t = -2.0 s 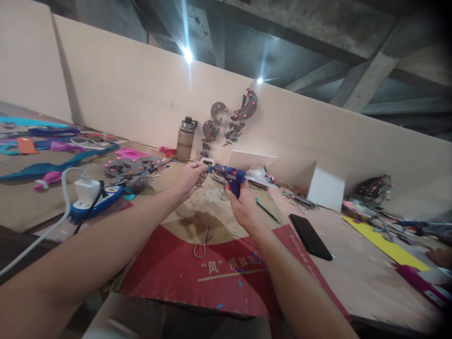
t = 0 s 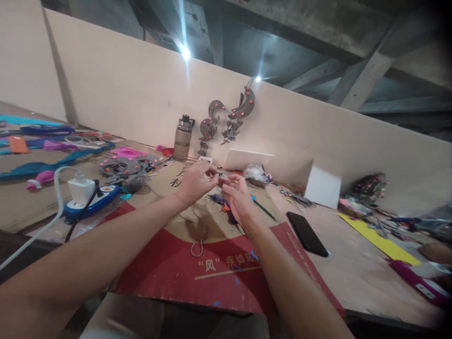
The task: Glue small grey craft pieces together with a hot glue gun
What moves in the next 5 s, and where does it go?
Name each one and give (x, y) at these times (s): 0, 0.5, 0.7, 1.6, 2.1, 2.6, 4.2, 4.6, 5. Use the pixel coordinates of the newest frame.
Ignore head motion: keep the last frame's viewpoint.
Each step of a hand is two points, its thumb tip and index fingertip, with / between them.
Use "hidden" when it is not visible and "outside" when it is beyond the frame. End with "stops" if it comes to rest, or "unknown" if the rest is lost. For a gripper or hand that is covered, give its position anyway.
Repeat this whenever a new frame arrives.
blue hot glue gun: (226, 205) (226, 205) (226, 205) (226, 205) (226, 205) (226, 205) hidden (228, 177) (229, 176)
small blue craft piece with grey yarn: (218, 176) (223, 180) (223, 182) (224, 189) (222, 184) (210, 172) (207, 171) (207, 171) (204, 168)
left hand: (215, 176)/(216, 176) (219, 181)/(219, 182) (220, 182)/(220, 184) (222, 191)/(228, 190) (219, 187)/(220, 189) (210, 170)/(208, 171) (206, 169)/(204, 170) (207, 170)/(205, 171) (205, 166)/(202, 168)
right hand: (224, 185)/(231, 180) (227, 183)/(227, 184) (228, 182)/(228, 185) (229, 189)/(227, 190) (227, 187)/(225, 185) (221, 191)/(218, 193) unknown

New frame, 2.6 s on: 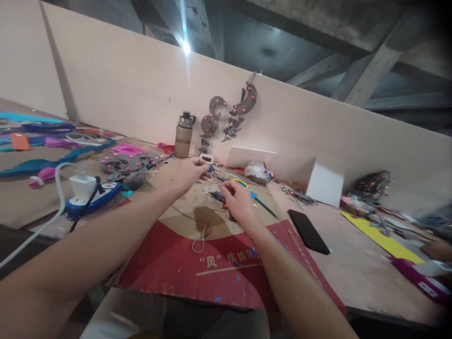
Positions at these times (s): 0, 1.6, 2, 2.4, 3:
blue hot glue gun: (221, 197) hidden (230, 174) (231, 173) (234, 175)
small blue craft piece with grey yarn: (211, 169) (208, 168) (208, 168) (206, 165) (203, 163)

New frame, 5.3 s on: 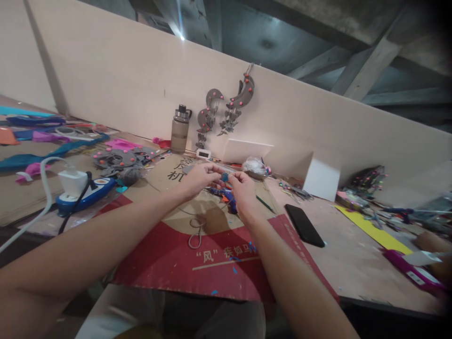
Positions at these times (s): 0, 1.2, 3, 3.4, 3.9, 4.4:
blue hot glue gun: (226, 195) (226, 195) (230, 168) (230, 168) (229, 169) (235, 173)
small blue craft piece with grey yarn: (225, 177) (225, 179) (204, 160) (207, 161) (207, 161) (200, 157)
left hand: (224, 178)/(225, 175) (225, 181)/(225, 183) (205, 158)/(204, 161) (207, 160)/(206, 162) (207, 160)/(205, 163) (201, 157)/(200, 159)
right hand: (230, 175)/(228, 178) (228, 178)/(226, 182) (224, 182)/(225, 174) (224, 182)/(225, 174) (223, 182)/(224, 175) (229, 183)/(231, 179)

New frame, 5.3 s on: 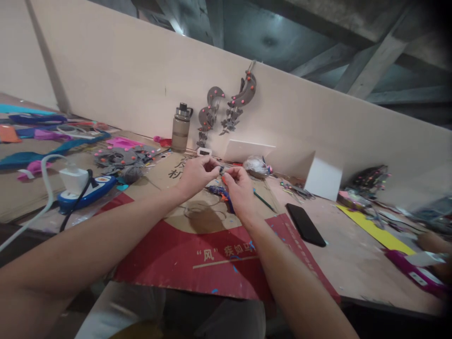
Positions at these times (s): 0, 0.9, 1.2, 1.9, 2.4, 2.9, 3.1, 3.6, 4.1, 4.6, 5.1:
blue hot glue gun: (223, 193) (223, 193) (223, 193) (223, 193) (223, 193) (225, 191) (232, 173) (230, 166) stops
small blue craft piece with grey yarn: (222, 170) (224, 177) (225, 178) (211, 167) (173, 138) (193, 145) (198, 150) (207, 158) stops
left hand: (219, 169)/(220, 170) (223, 177)/(225, 179) (223, 181)/(229, 179) (208, 166)/(210, 168) (172, 140)/(171, 140) (191, 145)/(190, 145) (195, 150)/(194, 150) (205, 158)/(205, 159) (210, 159)/(207, 162) (208, 157)/(207, 158) (210, 159)/(207, 162)

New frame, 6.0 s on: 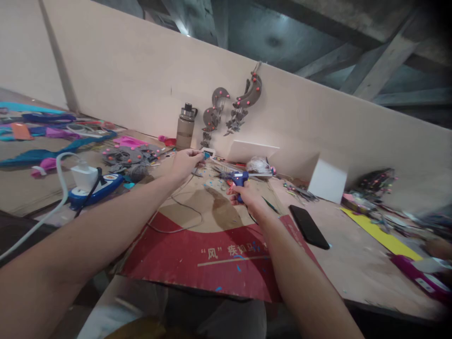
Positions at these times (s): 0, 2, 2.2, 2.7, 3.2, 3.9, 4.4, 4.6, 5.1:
blue hot glue gun: (237, 179) (230, 192) (230, 192) (230, 192) (230, 192) (230, 192) (237, 183) (238, 181) (247, 163)
small blue craft piece with grey yarn: (206, 155) (230, 177) (229, 177) (228, 178) (222, 176) (193, 149) (199, 150) (173, 125) (205, 152)
left hand: (205, 155)/(204, 156) (229, 178)/(231, 176) (229, 178)/(228, 181) (226, 183)/(230, 184) (219, 176)/(222, 179) (193, 148)/(191, 149) (198, 148)/(196, 149) (174, 125)/(172, 129) (202, 150)/(201, 152)
right hand: (231, 187)/(230, 187) (234, 175)/(233, 178) (232, 178)/(231, 181) (228, 183)/(227, 185) (227, 180)/(226, 179) (224, 181)/(220, 192) unknown

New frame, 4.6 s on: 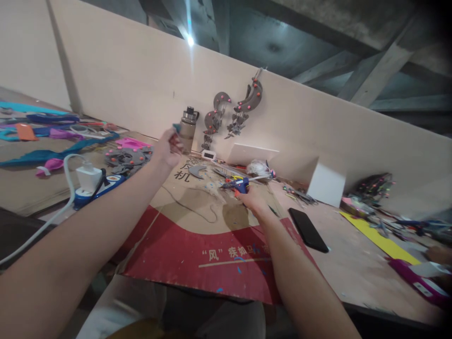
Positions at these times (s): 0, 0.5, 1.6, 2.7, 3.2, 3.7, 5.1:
blue hot glue gun: (239, 184) (248, 167) (236, 170) (238, 189) (228, 192) stops
small blue craft piece with grey yarn: (177, 128) (207, 154) (215, 162) (212, 159) (224, 173) (228, 173) (228, 176)
left hand: (177, 128)/(175, 132) (205, 153)/(203, 155) (215, 162)/(213, 164) (211, 161)/(211, 162) (223, 174)/(225, 175) (226, 173)/(228, 170) (228, 176)/(226, 176)
right hand: (237, 194)/(239, 192) (240, 178)/(244, 171) (231, 182)/(234, 172) (234, 196)/(237, 201) (227, 182)/(233, 177) unknown

